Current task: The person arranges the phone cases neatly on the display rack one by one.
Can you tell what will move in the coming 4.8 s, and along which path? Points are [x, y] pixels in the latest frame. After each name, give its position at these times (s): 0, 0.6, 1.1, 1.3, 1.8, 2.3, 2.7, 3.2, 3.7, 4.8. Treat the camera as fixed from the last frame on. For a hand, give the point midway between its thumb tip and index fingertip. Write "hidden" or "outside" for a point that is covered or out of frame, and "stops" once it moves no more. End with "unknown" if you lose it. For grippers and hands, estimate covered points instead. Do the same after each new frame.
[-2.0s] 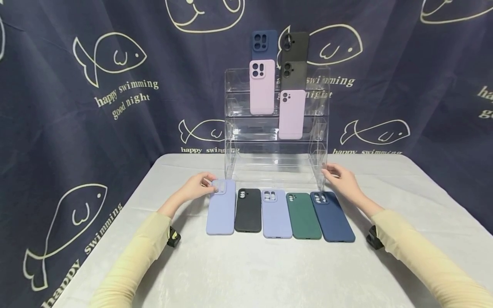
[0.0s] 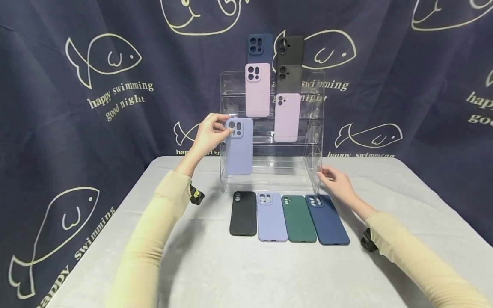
lavender blue phone case: [240, 146] [244, 127] [249, 114] [249, 111] [256, 119] stops
left hand: [235, 124] [238, 104] [241, 93] [243, 92] [250, 97] [246, 108] [243, 118] [242, 137] [241, 158] [243, 188]

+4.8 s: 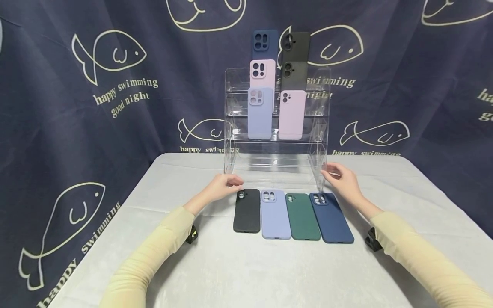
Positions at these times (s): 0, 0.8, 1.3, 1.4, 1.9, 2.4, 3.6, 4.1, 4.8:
black phone case: [247, 210] [248, 216] [249, 217] [248, 217] [247, 217] [248, 211] [250, 178] [258, 166] [272, 147]
left hand: [247, 186] [247, 195] [247, 199] [246, 200] [246, 197] [249, 189] [246, 155] [255, 142] [267, 123]

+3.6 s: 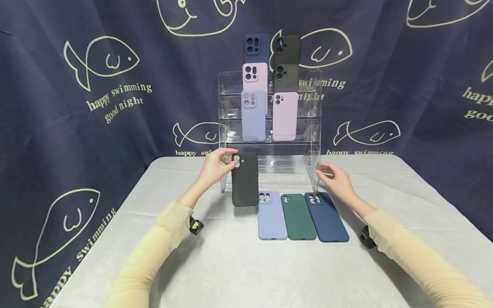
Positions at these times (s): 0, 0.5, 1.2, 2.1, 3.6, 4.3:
black phone case: [245, 180] [252, 167] [266, 148] [283, 134] [284, 141] [284, 141]
left hand: [241, 157] [249, 144] [261, 125] [279, 114] [273, 137] [270, 162]

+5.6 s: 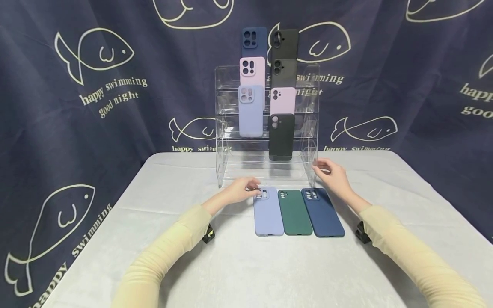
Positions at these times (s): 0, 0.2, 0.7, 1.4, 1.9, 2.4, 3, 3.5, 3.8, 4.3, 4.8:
lavender blue phone case: [268, 211] [269, 217] [269, 217] [269, 214] [267, 206] [262, 200] [255, 186] [251, 166] [249, 151] [248, 133] [248, 133]
left hand: [265, 189] [264, 195] [263, 198] [263, 193] [262, 183] [259, 176] [253, 164] [247, 145] [244, 132] [240, 112] [243, 115]

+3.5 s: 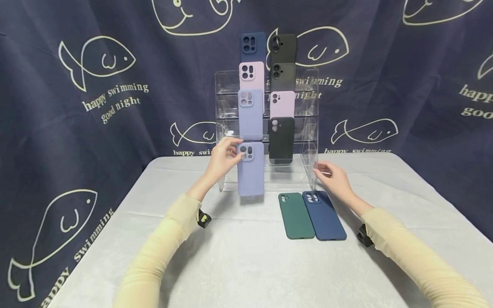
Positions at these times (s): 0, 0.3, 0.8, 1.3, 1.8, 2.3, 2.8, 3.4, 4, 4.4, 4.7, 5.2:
lavender blue phone case: [251, 169] [249, 154] [248, 135] [246, 135] [247, 139] [243, 139] stops
left hand: [247, 148] [244, 135] [239, 116] [243, 119] [245, 121] [249, 134] [261, 149] [283, 171] [289, 187] [289, 194] [286, 201] [284, 205]

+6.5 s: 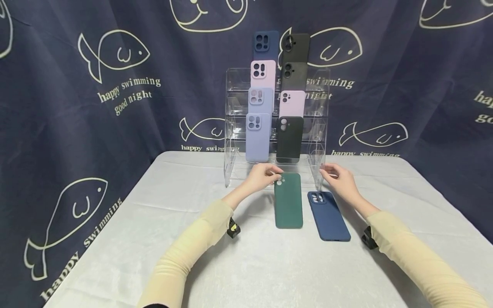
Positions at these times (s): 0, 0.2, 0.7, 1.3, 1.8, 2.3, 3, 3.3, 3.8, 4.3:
green phone case: [288, 201] [283, 191] [269, 168] [255, 156] [255, 163] stops
left hand: [286, 174] [282, 167] [263, 145] [252, 137] [254, 143] [259, 139] [290, 153] [300, 163] [320, 182] [320, 191]

